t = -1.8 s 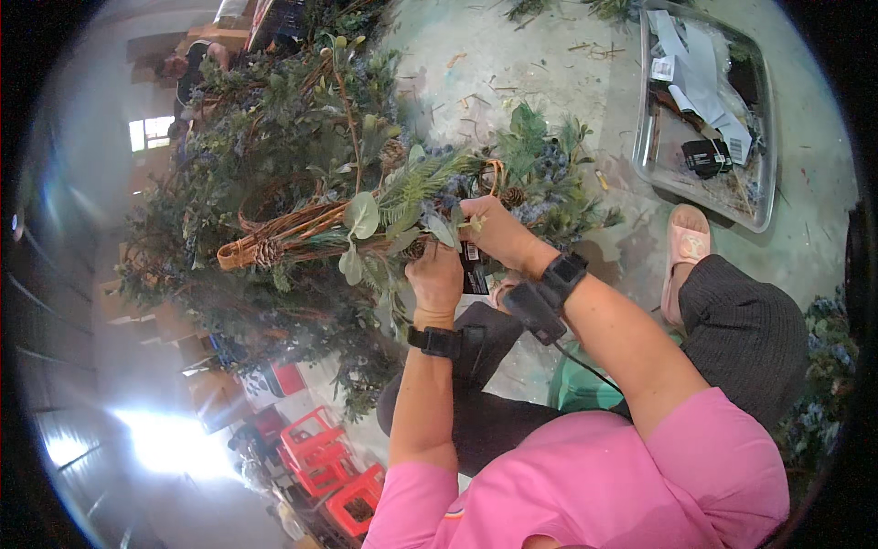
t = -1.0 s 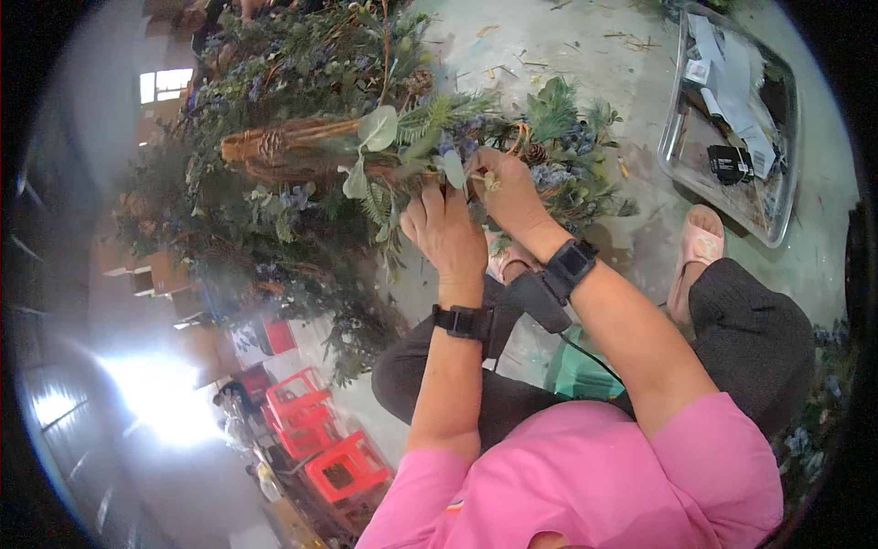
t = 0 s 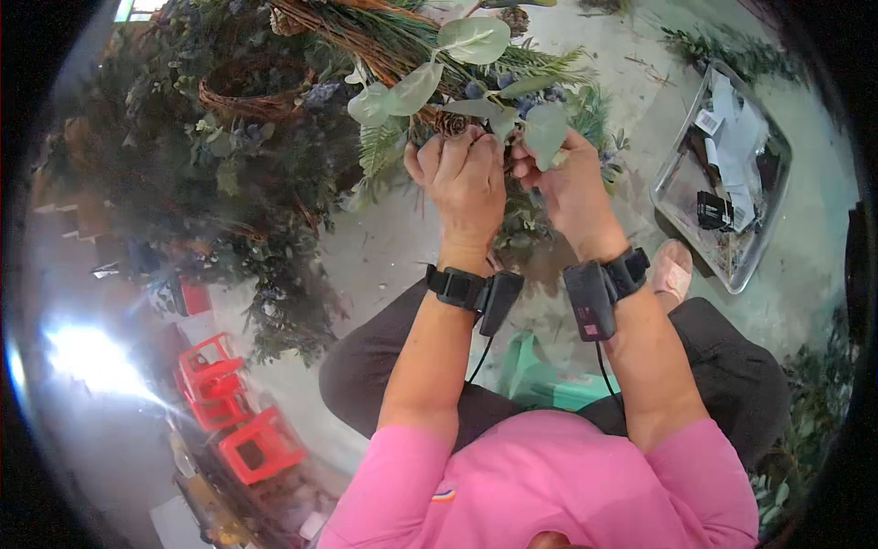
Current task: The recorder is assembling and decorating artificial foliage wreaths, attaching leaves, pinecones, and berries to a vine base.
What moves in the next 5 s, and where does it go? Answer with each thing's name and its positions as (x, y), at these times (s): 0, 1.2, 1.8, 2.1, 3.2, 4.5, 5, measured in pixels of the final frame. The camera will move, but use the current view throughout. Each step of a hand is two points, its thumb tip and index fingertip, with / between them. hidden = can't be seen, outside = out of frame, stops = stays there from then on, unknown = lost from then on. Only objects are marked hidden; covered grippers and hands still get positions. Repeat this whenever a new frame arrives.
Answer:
vine swag with foliage, pinecones and blue berries: (432, 62) (437, 100) (441, 95) (444, 93) (452, 88) stops
left hand: (494, 149)/(489, 145) (482, 167)/(474, 164) (483, 170)/(478, 165) (484, 171)/(477, 167) (486, 171)/(484, 159) stops
right hand: (529, 136)/(525, 138) (505, 156)/(500, 146) (506, 167)/(496, 148) (514, 171)/(498, 149) (519, 170)/(509, 151) (517, 175)/(502, 150) (514, 177)/(500, 153)

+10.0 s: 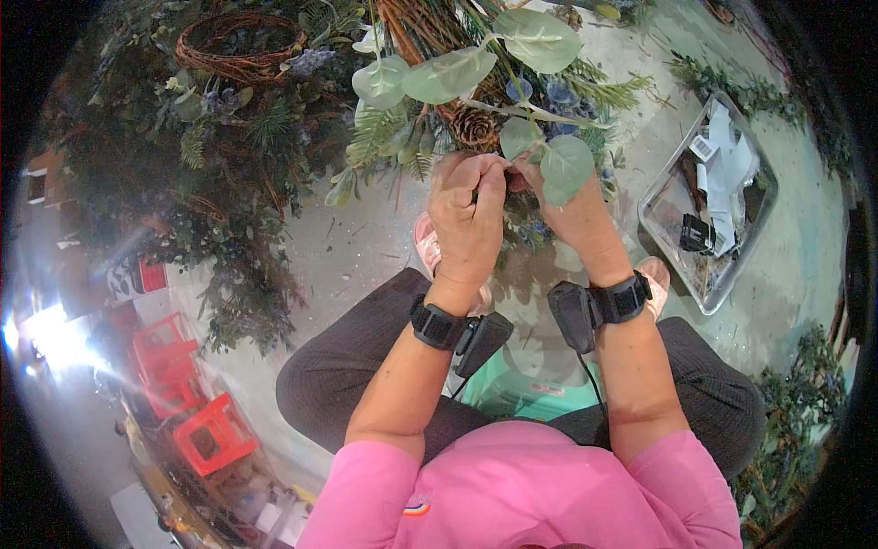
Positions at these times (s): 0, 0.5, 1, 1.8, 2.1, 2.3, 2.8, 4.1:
vine swag with foliage, pinecones and blue berries: (472, 82) (463, 86) (472, 79) (473, 76) (463, 68) (459, 66) (456, 68) (458, 53)
black product tag: hidden (496, 172) (501, 181) (503, 173) (501, 166) (505, 166) (511, 196) hidden
left hand: (506, 166)/(494, 165) (494, 171)/(489, 170) (488, 187)/(485, 183) (486, 165)/(494, 180) (490, 179)/(492, 169) (492, 175)/(496, 163) (491, 186)/(487, 171) (500, 157)/(497, 149)
right hand: (528, 179)/(518, 156) (528, 183)/(524, 165) (537, 185)/(518, 161) (531, 160)/(521, 155) (532, 158)/(523, 149) (535, 159)/(525, 146) (534, 151)/(526, 147) (531, 143)/(523, 137)

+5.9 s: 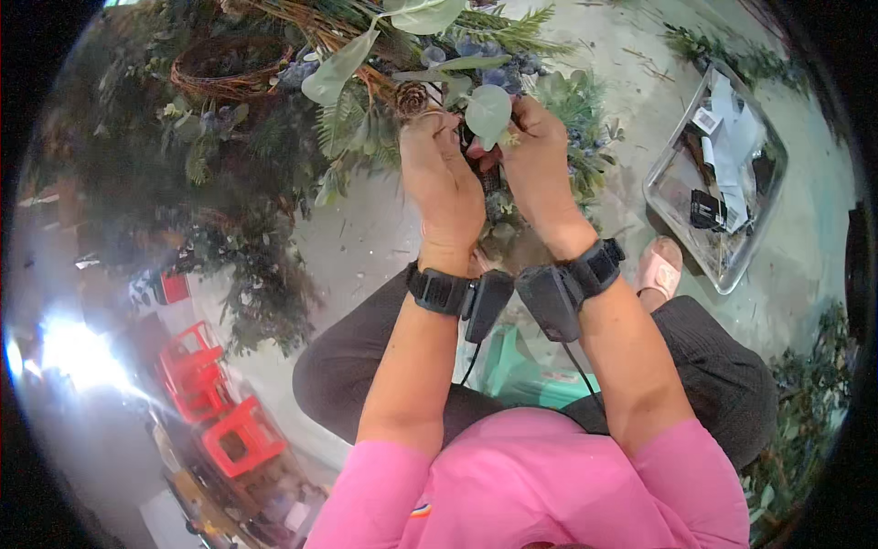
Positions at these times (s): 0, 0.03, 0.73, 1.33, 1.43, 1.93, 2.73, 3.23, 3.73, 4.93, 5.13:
vine swag with foliage, pinecones and blue berries: (405, 52) (406, 53) (418, 52) (416, 50) (419, 55) (416, 58) (415, 49) (433, 55) (436, 52) (446, 50) (444, 51)
left hand: (453, 133)/(446, 121) (449, 134)/(443, 122) (470, 143)/(464, 129) (465, 128)/(463, 110) (468, 129)/(463, 119) (467, 144)/(457, 130) (459, 129)/(456, 123) (462, 132)/(463, 129) (466, 130)/(462, 130) (469, 139)/(462, 135) (472, 141)/(464, 134)
right hand: (494, 109)/(487, 118) (494, 108)/(487, 117) (505, 103)/(497, 110) (502, 108)/(495, 118) (502, 112)/(495, 119) (502, 116)/(490, 117) (501, 100)/(493, 106) (504, 133)/(490, 121) (506, 128)/(492, 113) (503, 135)/(496, 122) (502, 135)/(494, 119)

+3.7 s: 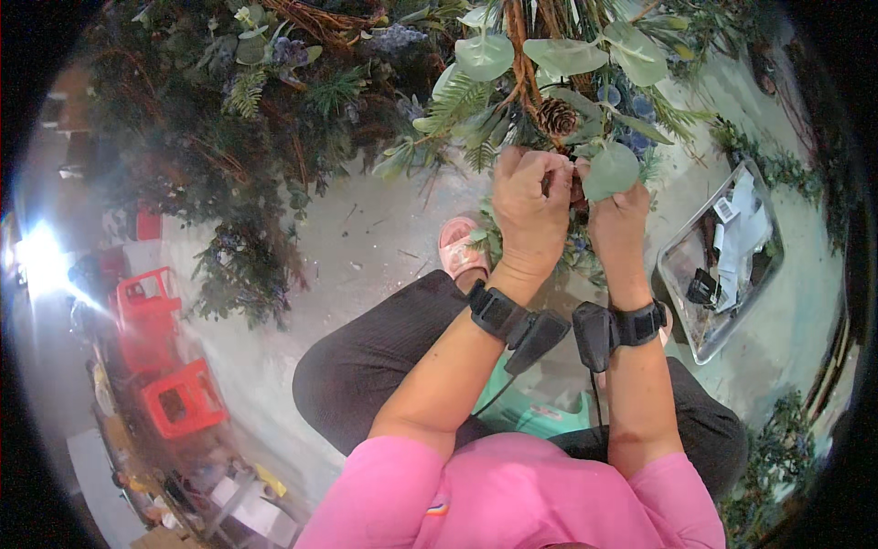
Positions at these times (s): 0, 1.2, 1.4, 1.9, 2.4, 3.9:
vine swag with foliage, pinecones and blue berries: (549, 80) (557, 81) (557, 82) (556, 82) (551, 83) (576, 82)
left hand: (560, 168)/(558, 166) (558, 176)/(557, 171) (561, 179)/(561, 172) (564, 175)/(564, 171) (568, 176)/(567, 176) (469, 98)/(456, 69)
right hand: (593, 179)/(588, 160) (587, 183)/(584, 169) (586, 183)/(585, 166) (585, 188)/(580, 167) (583, 175)/(582, 168) (758, 137)/(754, 123)

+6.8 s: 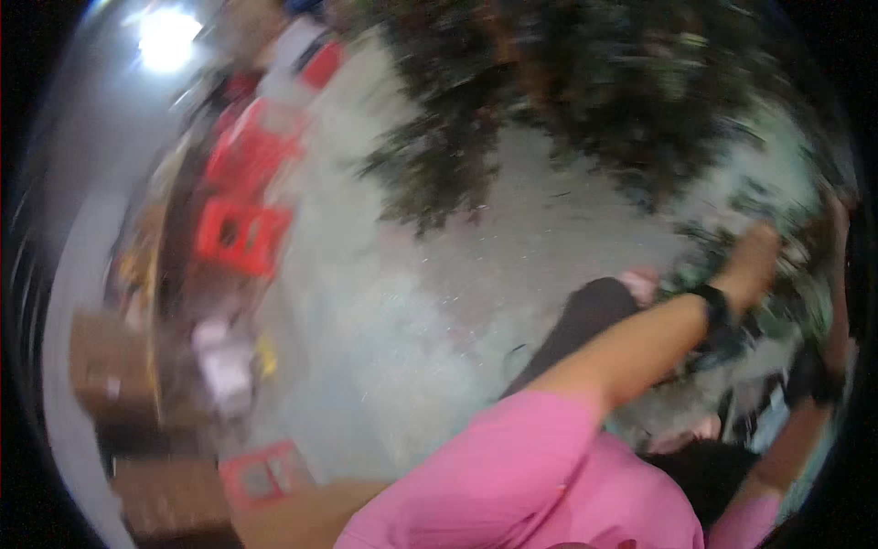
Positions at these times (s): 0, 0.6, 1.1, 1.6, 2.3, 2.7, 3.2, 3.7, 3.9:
vine swag with foliage, pinecones and blue berries: (768, 268) (783, 264) (764, 243) (775, 248) (765, 267) (754, 251) (705, 201) (723, 205) (725, 214)
black product tag: hidden hidden hidden hidden (763, 344) (745, 325) (706, 281) (696, 286) (692, 288)
left hand: (752, 261)/(750, 250) (814, 207)/(808, 156) (772, 166)/(771, 122) (770, 183)/(773, 137) (777, 187)/(781, 140) (757, 159)/(759, 112) (684, 97)/(675, 53) (688, 97)/(681, 57) (697, 106)/(693, 63)

